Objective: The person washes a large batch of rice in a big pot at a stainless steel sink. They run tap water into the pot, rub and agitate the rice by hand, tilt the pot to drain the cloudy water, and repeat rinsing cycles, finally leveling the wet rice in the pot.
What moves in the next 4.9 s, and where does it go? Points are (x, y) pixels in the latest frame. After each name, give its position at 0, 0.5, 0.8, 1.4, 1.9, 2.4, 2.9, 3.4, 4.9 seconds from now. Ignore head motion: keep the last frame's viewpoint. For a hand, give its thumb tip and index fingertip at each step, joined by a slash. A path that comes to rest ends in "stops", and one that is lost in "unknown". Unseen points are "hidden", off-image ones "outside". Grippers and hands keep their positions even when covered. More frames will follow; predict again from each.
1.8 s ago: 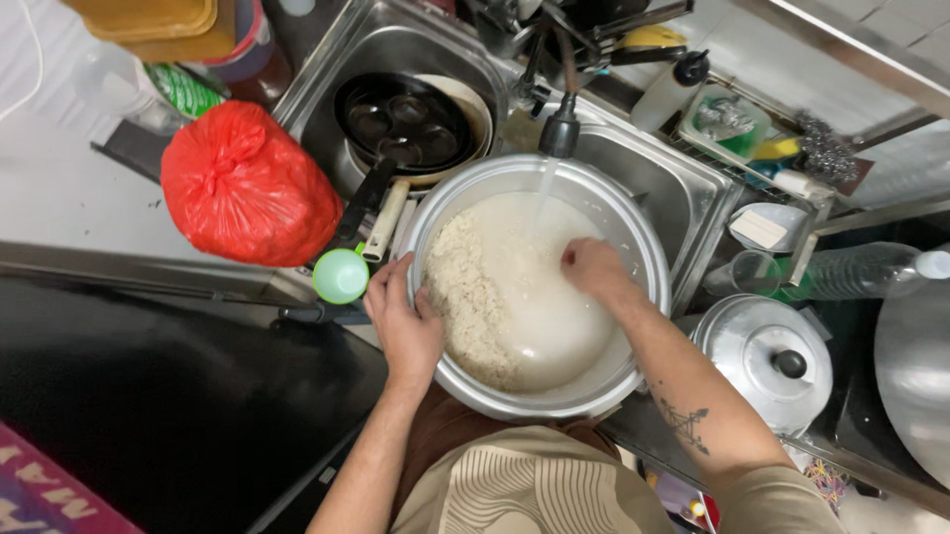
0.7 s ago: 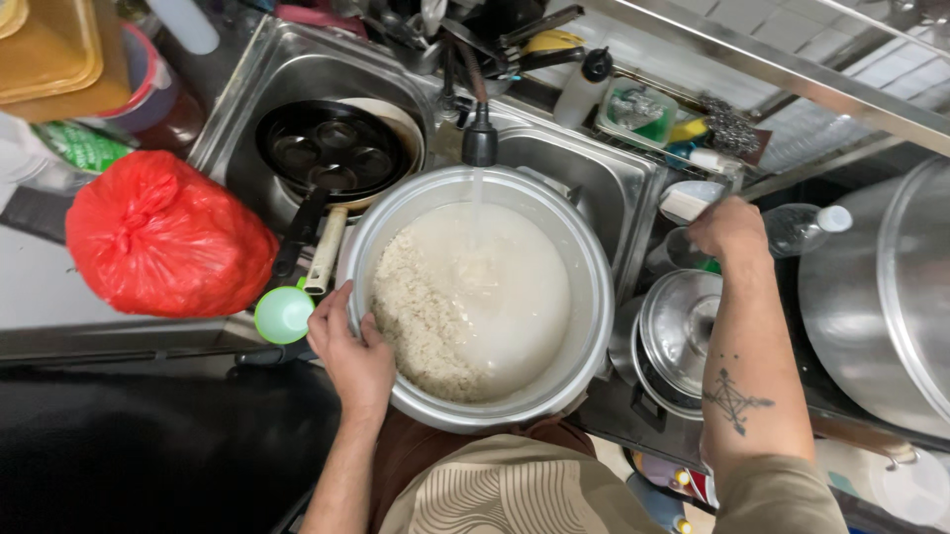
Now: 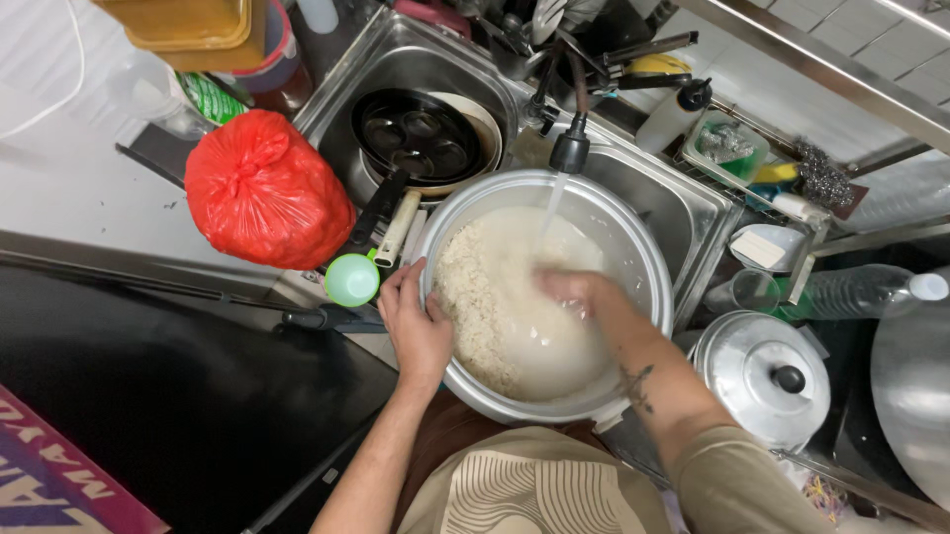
right hand: (525, 273)/(537, 282) (522, 230)/(510, 230) (551, 258)/(554, 252) (482, 344)/(494, 323) (545, 192)/(535, 201) (505, 228)/(482, 260) (510, 223)/(514, 222) (474, 247)/(463, 238) (520, 227)/(484, 230)

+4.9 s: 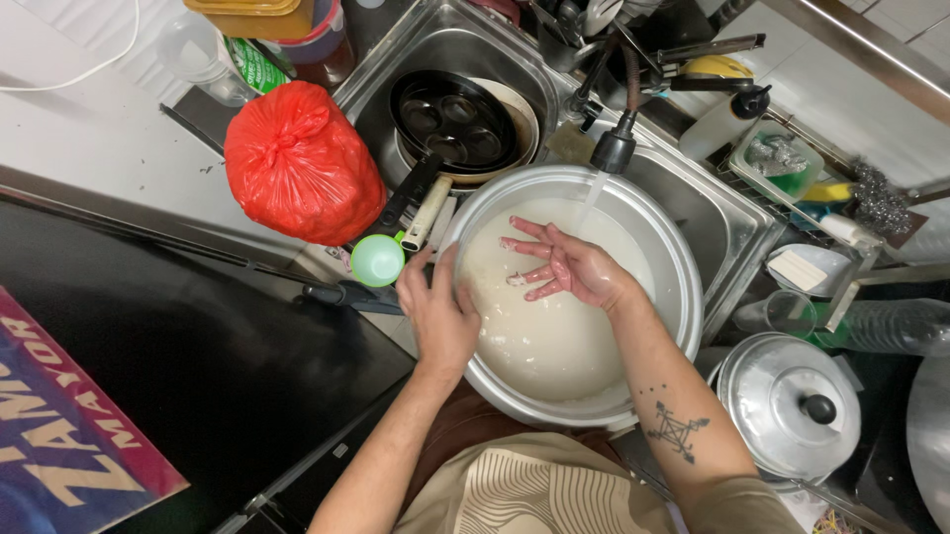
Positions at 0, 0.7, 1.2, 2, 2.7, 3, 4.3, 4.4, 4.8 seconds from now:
left hand: (465, 286)/(456, 247) (527, 305)/(529, 296) (524, 292)/(523, 288) (535, 237)/(535, 242) (767, 307)/(757, 301) (738, 297)/(748, 291) unknown
right hand: (552, 223)/(514, 223) (582, 229)/(524, 221) (576, 229)/(534, 219) (570, 308)/(566, 296) (547, 298)/(544, 301) (549, 290)/(550, 300) (583, 295)/(580, 285) (584, 294)/(582, 283) (593, 283)/(593, 264)

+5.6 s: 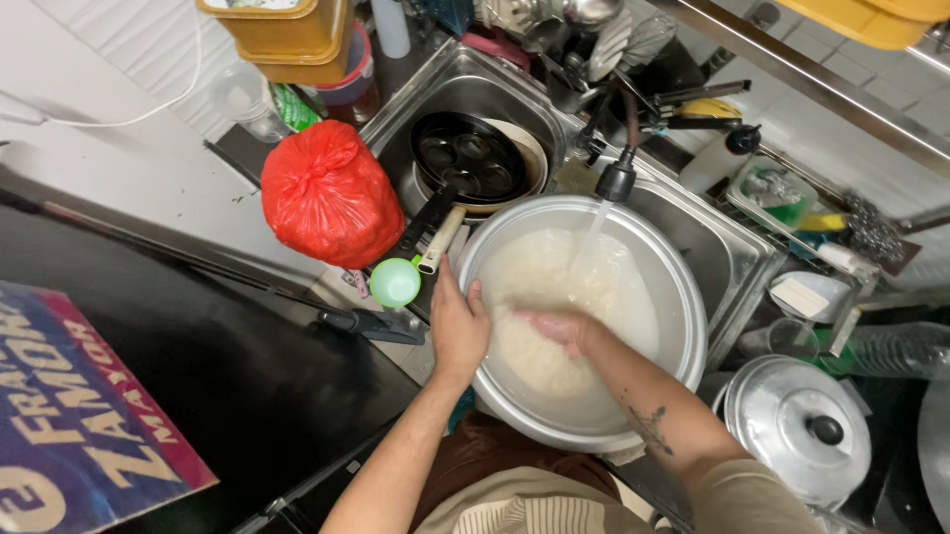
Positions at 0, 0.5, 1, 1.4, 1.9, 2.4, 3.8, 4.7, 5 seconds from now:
right hand: (511, 314)/(518, 315) (516, 370)/(504, 338) (561, 273)/(575, 280) (529, 325)/(533, 329) (530, 315)/(535, 281) (572, 244)/(560, 256) (575, 278)/(587, 280) (525, 298)/(533, 288) (549, 280)/(558, 247)

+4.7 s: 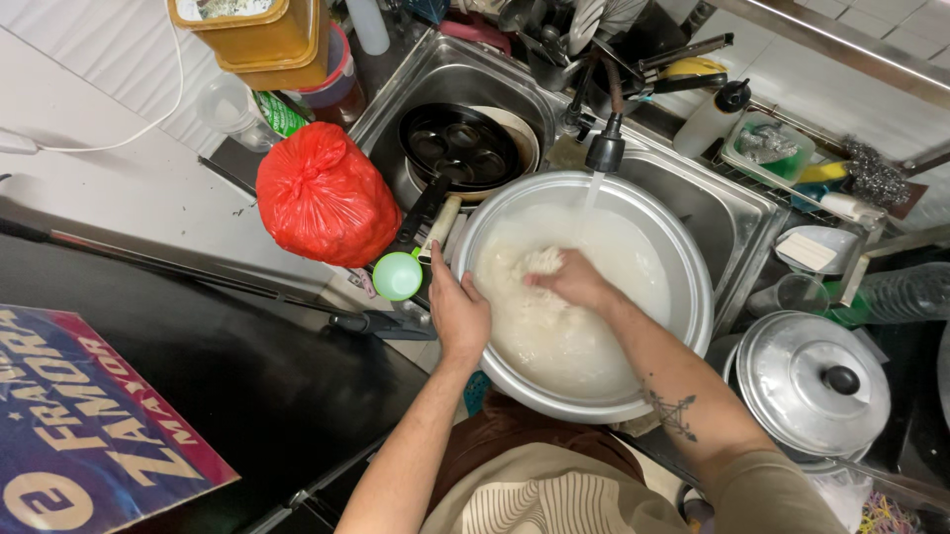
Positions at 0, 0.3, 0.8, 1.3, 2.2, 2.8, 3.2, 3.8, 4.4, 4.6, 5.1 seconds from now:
right hand: (527, 280)/(535, 269) (549, 260)/(556, 227) (521, 265)/(520, 266) (524, 374)/(496, 354) (572, 276)/(584, 278) (494, 349)/(489, 339) (537, 252)/(554, 233) (538, 320)/(548, 325) (548, 272)/(549, 253) (561, 267)/(562, 232) (542, 236)/(549, 239)

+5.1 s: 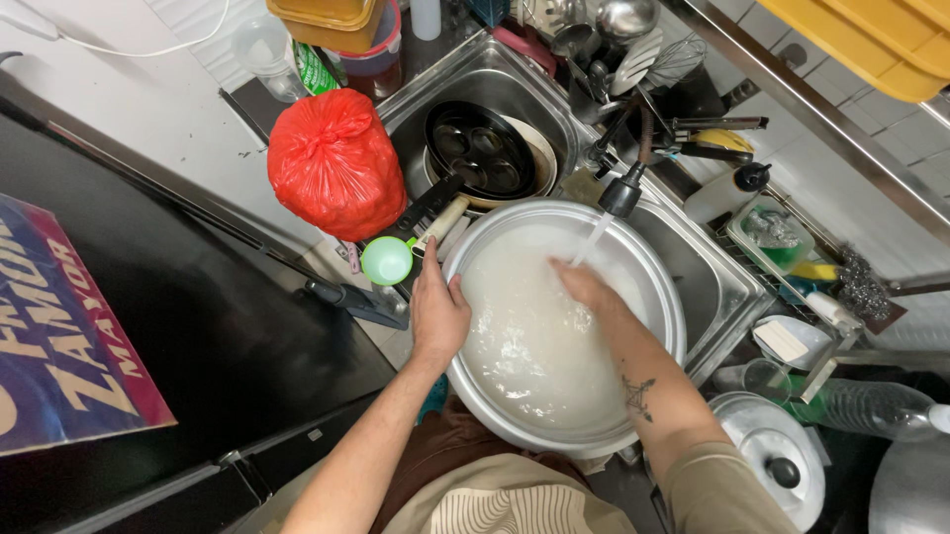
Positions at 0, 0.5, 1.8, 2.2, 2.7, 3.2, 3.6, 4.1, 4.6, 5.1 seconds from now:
left hand: (456, 280)/(426, 238) (453, 280)/(424, 237) (456, 280)/(424, 237) (455, 279)/(422, 236) (454, 279)/(424, 238) (453, 280)/(422, 238) (453, 283)/(423, 241) (458, 287)/(434, 249) (458, 286)/(433, 248) (449, 283)/(441, 272)
right hand: (539, 259)/(544, 263) (505, 388)/(494, 377) (524, 368)/(521, 357) (527, 332)/(519, 307) (551, 294)/(553, 270) (599, 243)/(573, 239) (614, 279)/(605, 269) (611, 168)/(598, 181) (624, 157)/(608, 153) (666, 265)/(659, 269)

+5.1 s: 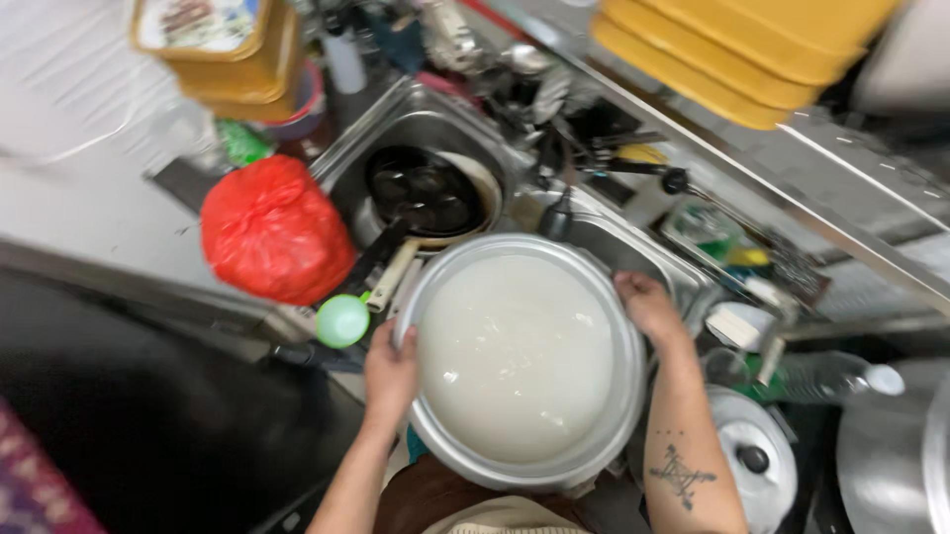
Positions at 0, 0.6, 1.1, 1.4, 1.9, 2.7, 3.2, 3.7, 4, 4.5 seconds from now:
large metal pot of rice: (520, 360) (508, 364) (441, 355) (420, 359) (426, 360) (439, 354) (443, 351) (455, 346) (458, 345) (472, 348)
left hand: (411, 330)/(402, 320) (414, 344)/(405, 342) (352, 326)/(338, 320) (334, 333)/(315, 324) (341, 340)/(326, 323) (371, 326)/(354, 309) (375, 321)/(357, 303) (382, 317)/(363, 295) (385, 320)/(364, 297) (389, 316)/(370, 298)
right hand: (617, 272)/(613, 276) (628, 317)/(621, 318) (574, 322)/(565, 313) (551, 325)/(539, 313) (552, 329)/(539, 320) (564, 334)/(546, 333) (564, 330)/(548, 331) (565, 330)/(548, 331) (564, 333)/(550, 335) (596, 314)/(586, 307)

